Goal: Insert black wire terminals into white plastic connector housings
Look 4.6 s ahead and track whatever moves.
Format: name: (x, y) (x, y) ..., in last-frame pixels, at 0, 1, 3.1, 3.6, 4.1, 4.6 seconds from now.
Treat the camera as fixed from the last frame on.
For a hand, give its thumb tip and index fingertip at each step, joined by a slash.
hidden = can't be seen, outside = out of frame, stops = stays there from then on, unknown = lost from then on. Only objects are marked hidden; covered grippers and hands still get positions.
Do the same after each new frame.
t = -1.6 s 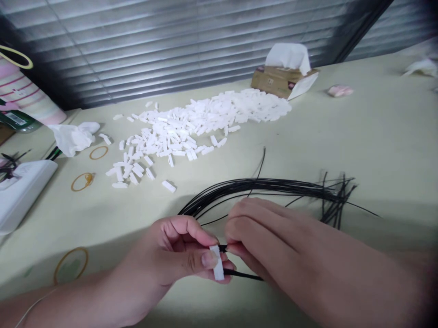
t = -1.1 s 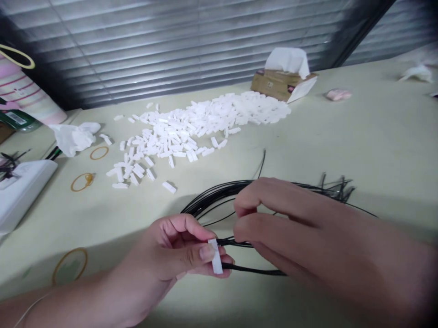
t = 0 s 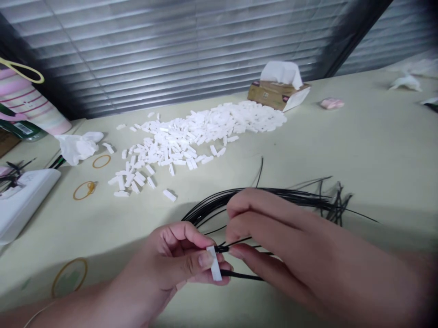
white connector housing with black wires: (214, 263) (216, 268) hidden outside (224, 303) (229, 316)
black wire with metal terminal: (236, 242) (230, 254) hidden hidden hidden hidden
left hand: (220, 254)/(213, 254) (221, 258)/(212, 253) outside outside (247, 325)/outside outside

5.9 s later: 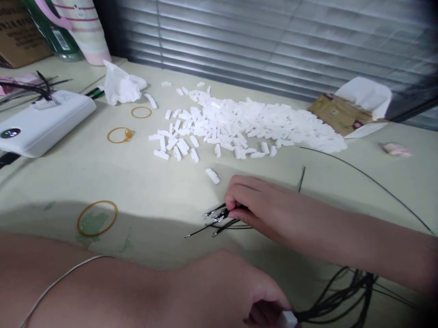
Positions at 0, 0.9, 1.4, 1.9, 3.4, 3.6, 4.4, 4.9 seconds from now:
white connector housing with black wires: (289, 319) (289, 317) (276, 283) (260, 246) (272, 254) (272, 254) (272, 257) (279, 245)
few black wires with metal terminals: hidden (232, 208) (262, 180) hidden (303, 273) (305, 273) (297, 270) (305, 260)
left hand: outside outside (291, 297)/(282, 309) (273, 247)/(267, 247) (301, 259)/(269, 248) (303, 259)/(266, 247) (299, 259)/(270, 246) (298, 256)/(282, 249)
right hand: (233, 209)/(238, 219) (231, 204)/(232, 215) (251, 184)/(249, 198) unknown

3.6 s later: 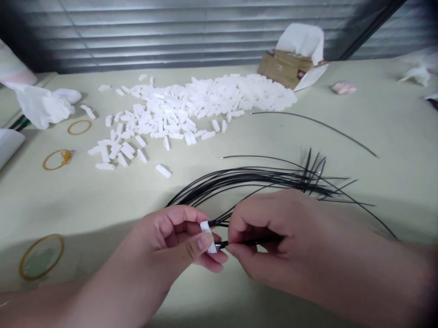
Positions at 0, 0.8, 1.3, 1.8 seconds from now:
white connector housing with black wires: (208, 237) (209, 239) (208, 227) (215, 245)
few black wires with metal terminals: (246, 242) (239, 243) (244, 231) (250, 236)
left hand: (227, 235)/(211, 230) (227, 235)/(212, 228) (222, 233)/(215, 230) (237, 260)/(225, 249)
right hand: (241, 246)/(244, 264) (234, 242)/(234, 269) (233, 229)/(237, 247) (234, 234)/(246, 264)

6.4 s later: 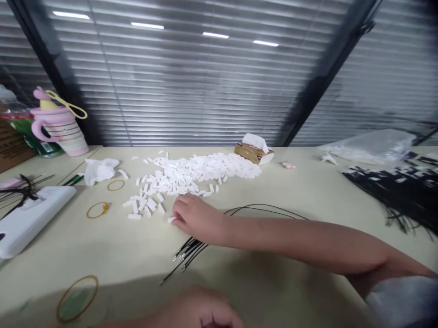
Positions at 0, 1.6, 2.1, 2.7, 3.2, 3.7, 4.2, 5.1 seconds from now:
white plastic connector housing: (171, 220) hidden hidden (213, 264) (210, 251) (210, 252) (212, 255) (211, 256)
pair of black wires with metal terminals: hidden (191, 245) (191, 247) (224, 242) (225, 262) (227, 263) (227, 267) (222, 267)
right hand: (173, 224)/(179, 223) (198, 240)/(198, 244) (198, 243)/(197, 248) (224, 241)/(221, 244) (229, 258)/(236, 279) (238, 257)/(238, 272) (239, 259)/(236, 271) (225, 258)/(234, 278)

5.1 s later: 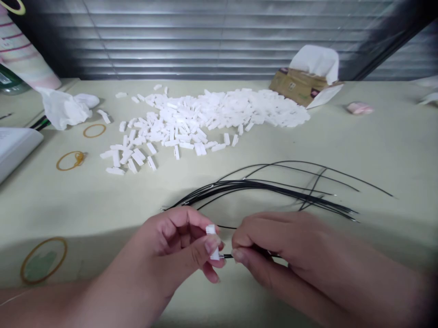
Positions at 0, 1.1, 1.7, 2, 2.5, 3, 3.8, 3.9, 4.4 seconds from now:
white plastic connector housing: (213, 242) (214, 241) (230, 313) (242, 324) (220, 256) (218, 246) (214, 241) stops
pair of black wires with metal terminals: (230, 256) (225, 253) (258, 303) outside (257, 273) (254, 261) (246, 258) (246, 256) (244, 255)
black wire with metal terminal: hidden hidden hidden hidden hidden (227, 177) (237, 246) stops
left hand: (231, 239)/(220, 247) (231, 241)/(226, 241) outside outside (234, 262)/(225, 247) (233, 253)/(222, 243) (229, 242)/(217, 236) (231, 243)/(217, 235) (237, 247)/(216, 238)
right hand: (238, 245)/(249, 274) (232, 250)/(232, 274) (248, 304)/outside (237, 161)/(231, 159) (225, 172)/(222, 173) (240, 173)/(233, 182) (256, 244)/(262, 267) (256, 246)/(267, 269) (255, 239)/(271, 265)

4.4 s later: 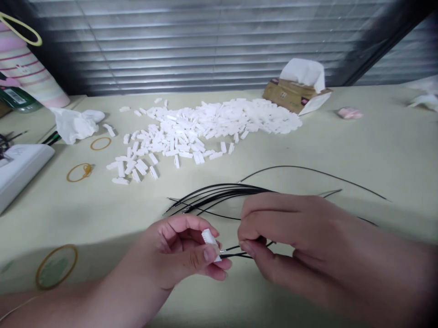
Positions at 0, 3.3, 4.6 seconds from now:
white plastic connector housing: (211, 245) hidden (230, 311)
pair of black wires with metal terminals: (238, 256) hidden outside
few black wires with metal terminals: hidden (195, 218) (215, 215)
right hand: (249, 241)/(264, 266) (205, 213)/(203, 218) (229, 208)/(225, 220)

